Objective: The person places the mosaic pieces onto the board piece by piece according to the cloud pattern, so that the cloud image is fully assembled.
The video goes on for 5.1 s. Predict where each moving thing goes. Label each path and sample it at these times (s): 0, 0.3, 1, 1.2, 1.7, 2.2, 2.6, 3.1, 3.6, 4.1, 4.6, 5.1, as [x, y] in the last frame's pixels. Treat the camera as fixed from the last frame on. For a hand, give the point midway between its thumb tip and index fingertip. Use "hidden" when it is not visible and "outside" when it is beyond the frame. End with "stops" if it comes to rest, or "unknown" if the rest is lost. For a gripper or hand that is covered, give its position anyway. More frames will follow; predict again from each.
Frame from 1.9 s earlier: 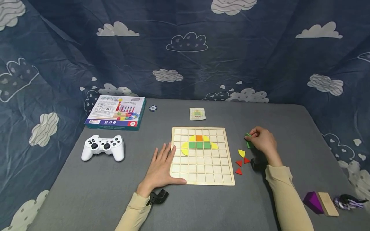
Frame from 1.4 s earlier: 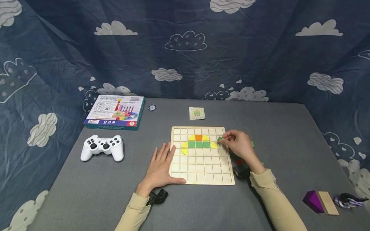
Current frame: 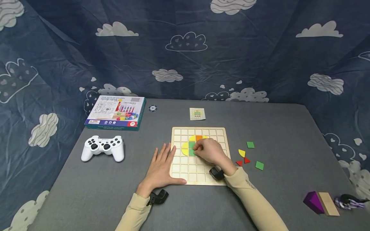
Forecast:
green square tile: [250, 144] [250, 144] [250, 146] [250, 145] [249, 145] [234, 149] [207, 152] [200, 153] stops
right hand: [200, 151] [215, 147] [256, 143] [255, 144] [253, 145] [238, 144] [212, 148] [203, 150] [205, 153] [229, 152] [257, 159] [262, 166]

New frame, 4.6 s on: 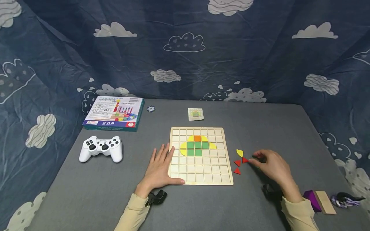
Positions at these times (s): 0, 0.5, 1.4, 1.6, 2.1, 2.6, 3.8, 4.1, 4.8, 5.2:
green square tile: [258, 165] [258, 165] [232, 155] [220, 153] [206, 153] stops
yellow quarter-circle tile: [240, 153] [240, 153] [240, 153] [240, 153] [240, 153] [240, 153] [239, 151] [240, 152] [231, 152] [221, 150]
right hand: [255, 158] [260, 166] [236, 156] [225, 153] [212, 151] [212, 150] [244, 151] [245, 153] [237, 153] [227, 151]

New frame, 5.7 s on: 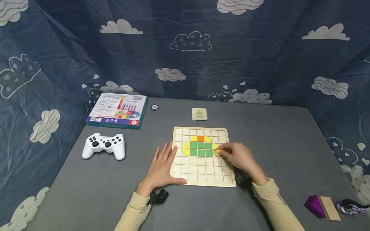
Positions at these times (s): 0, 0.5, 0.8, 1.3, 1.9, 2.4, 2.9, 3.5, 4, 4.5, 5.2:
red triangle tile: [248, 163] [248, 163] [248, 163] [248, 163] [248, 163] [247, 162] [250, 162] [250, 166] [220, 155] [197, 159] [194, 162]
right hand: [223, 151] [221, 151] [220, 152] [222, 153] [252, 156] [250, 161] [251, 164] [252, 165] [226, 156] [202, 159] [198, 160]

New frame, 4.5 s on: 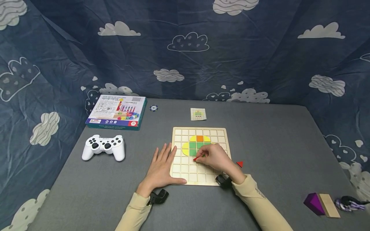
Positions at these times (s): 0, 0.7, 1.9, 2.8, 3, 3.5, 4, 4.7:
red triangle tile: [240, 164] [240, 164] hidden [241, 164] [241, 163] [231, 156] [208, 157] [201, 162]
right hand: [201, 159] [198, 160] [237, 156] [245, 164] [245, 164] [237, 157] [213, 157] [206, 159]

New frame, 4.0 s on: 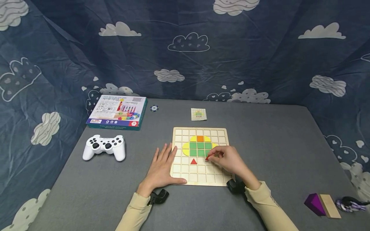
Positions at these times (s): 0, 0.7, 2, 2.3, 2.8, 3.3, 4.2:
red triangle tile: [208, 157] [201, 162] stops
red triangle tile: [240, 173] [240, 173] [240, 173] [240, 173] [240, 172] [240, 172] [212, 161]
right hand: [213, 157] [206, 159] [235, 161] [242, 166] [243, 171] [244, 172] [217, 160]

